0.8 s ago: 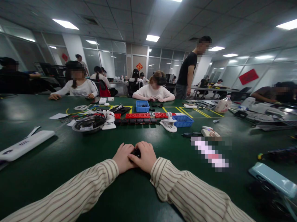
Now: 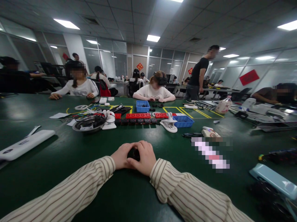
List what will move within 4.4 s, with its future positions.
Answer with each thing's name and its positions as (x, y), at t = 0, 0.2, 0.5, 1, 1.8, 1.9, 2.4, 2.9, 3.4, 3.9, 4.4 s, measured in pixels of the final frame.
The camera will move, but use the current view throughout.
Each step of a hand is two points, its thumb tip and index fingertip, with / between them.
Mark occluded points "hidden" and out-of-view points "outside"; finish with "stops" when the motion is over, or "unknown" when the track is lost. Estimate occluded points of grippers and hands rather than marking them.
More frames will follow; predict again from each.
left hand: (136, 166)/(138, 149) (137, 163)/(137, 153) (133, 162)/(135, 158) (137, 169)/(140, 151) (133, 166)/(135, 159) (134, 168)/(137, 158) (138, 165)/(137, 157) (133, 165)/(136, 157) (139, 166)/(139, 153) (133, 165)/(134, 159) (138, 165)/(137, 155)
right hand: (128, 159)/(133, 148) (130, 158)/(134, 151) (134, 160)/(130, 157) (130, 160)/(133, 152) (130, 162)/(131, 164) (129, 161)/(129, 162) (128, 159)/(133, 155) (131, 164)/(126, 162) (128, 159)/(134, 152) (133, 164)/(130, 167) (128, 160)/(134, 152)

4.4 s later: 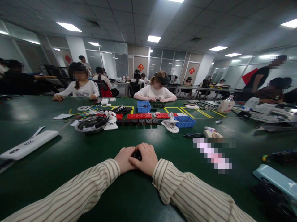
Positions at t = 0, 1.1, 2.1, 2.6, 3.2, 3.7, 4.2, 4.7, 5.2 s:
left hand: (140, 165)/(139, 155) (136, 164)/(140, 155) (137, 164)/(138, 155) (135, 165)/(138, 156) (136, 164)/(137, 156) (136, 167)/(137, 157) (138, 166)/(138, 156) (134, 167)/(135, 162) (140, 171)/(140, 153)
right hand: (130, 160)/(136, 152) (133, 159)/(133, 153) (131, 160)/(134, 153) (134, 165)/(127, 160) (133, 159)/(133, 154) (135, 165)/(129, 162) (131, 160)/(133, 154) (136, 164)/(131, 167) (129, 160)/(135, 153)

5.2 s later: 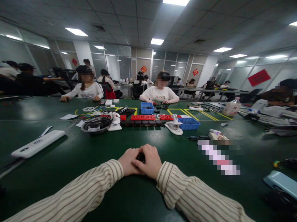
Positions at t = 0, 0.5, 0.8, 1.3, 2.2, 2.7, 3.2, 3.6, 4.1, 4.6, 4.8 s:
left hand: (144, 173)/(144, 155) (139, 168)/(140, 162) (143, 173)/(145, 153) (140, 166)/(140, 158) (143, 165)/(141, 155) (139, 166)/(139, 159) (144, 170)/(141, 156) (138, 167)/(138, 160) (143, 172)/(141, 154) (137, 169)/(139, 160) (137, 169)/(138, 161)
right hand: (133, 161)/(139, 155) (140, 165)/(135, 166) (134, 163)/(137, 153) (138, 160)/(137, 155) (136, 158)/(141, 152) (141, 164)/(137, 168) (135, 159)/(140, 153) (140, 164)/(134, 165) (134, 160)/(139, 152) (136, 163)/(134, 159) (138, 165)/(131, 163)

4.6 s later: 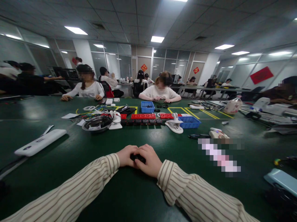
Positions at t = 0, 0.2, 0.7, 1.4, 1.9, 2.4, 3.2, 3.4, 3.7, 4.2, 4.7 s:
black ring nut: (140, 158) (140, 156) (141, 153) (140, 160) (141, 153) (141, 154) (139, 157) (138, 156) (147, 144) (147, 150) hidden
left hand: (138, 167)/(140, 159) (137, 167)/(139, 159) (143, 162)/(142, 155) (138, 166)/(140, 158) (144, 164)/(141, 154) (139, 166)/(140, 160) (140, 165)/(142, 156) (139, 167)/(142, 158) (139, 168)/(140, 157) (139, 170)/(142, 154) (144, 171)/(146, 158)
right hand: (137, 161)/(134, 157) (139, 163)/(132, 161) (135, 157)/(140, 151) (138, 165)/(136, 161) (135, 157)/(140, 151) (139, 161)/(135, 163) (135, 162)/(136, 154) (138, 159)/(133, 150) (144, 147)/(148, 146) (147, 150)/(148, 148) (146, 151)/(147, 149)

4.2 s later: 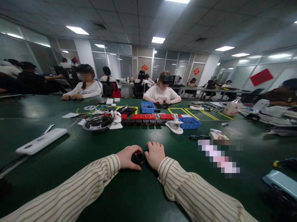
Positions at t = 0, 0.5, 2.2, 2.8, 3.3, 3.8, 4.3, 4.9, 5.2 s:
black threaded mount base: (138, 158) (142, 161) hidden hidden hidden (49, 154) stops
black ball joint piece: hidden hidden hidden hidden hidden (145, 152) (147, 162) (151, 177) (163, 185)
left hand: (139, 169)/(142, 154) (144, 171)/(146, 158) (65, 127)/(67, 131) (61, 135)/(68, 128) (78, 137)/(64, 133) (149, 163)/(151, 150) (143, 158)/(150, 154) (147, 176)/(153, 155) (165, 195)/(162, 159)
right hand: (147, 151)/(148, 148) (146, 151)/(147, 149) (147, 150)/(148, 149) (147, 151)/(147, 150) (147, 151)/(147, 150) (145, 155)/(145, 137) (142, 150)/(144, 137) (146, 144)/(145, 139) (149, 140)/(147, 139)

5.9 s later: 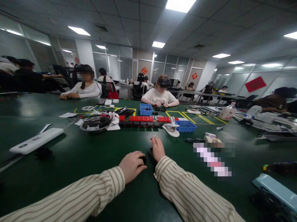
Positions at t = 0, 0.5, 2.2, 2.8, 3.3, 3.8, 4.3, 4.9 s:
black ball joint piece: (143, 160) (91, 142) hidden hidden (30, 142) (33, 152) stops
left hand: (145, 167)/(143, 168) (93, 144)/(92, 140) unknown
right hand: (153, 138)/(150, 140) (153, 139)/(148, 142) (152, 139)/(148, 145) (152, 139)/(148, 145) (151, 139)/(147, 145) (150, 139)/(147, 147) (151, 140)/(146, 148) unknown

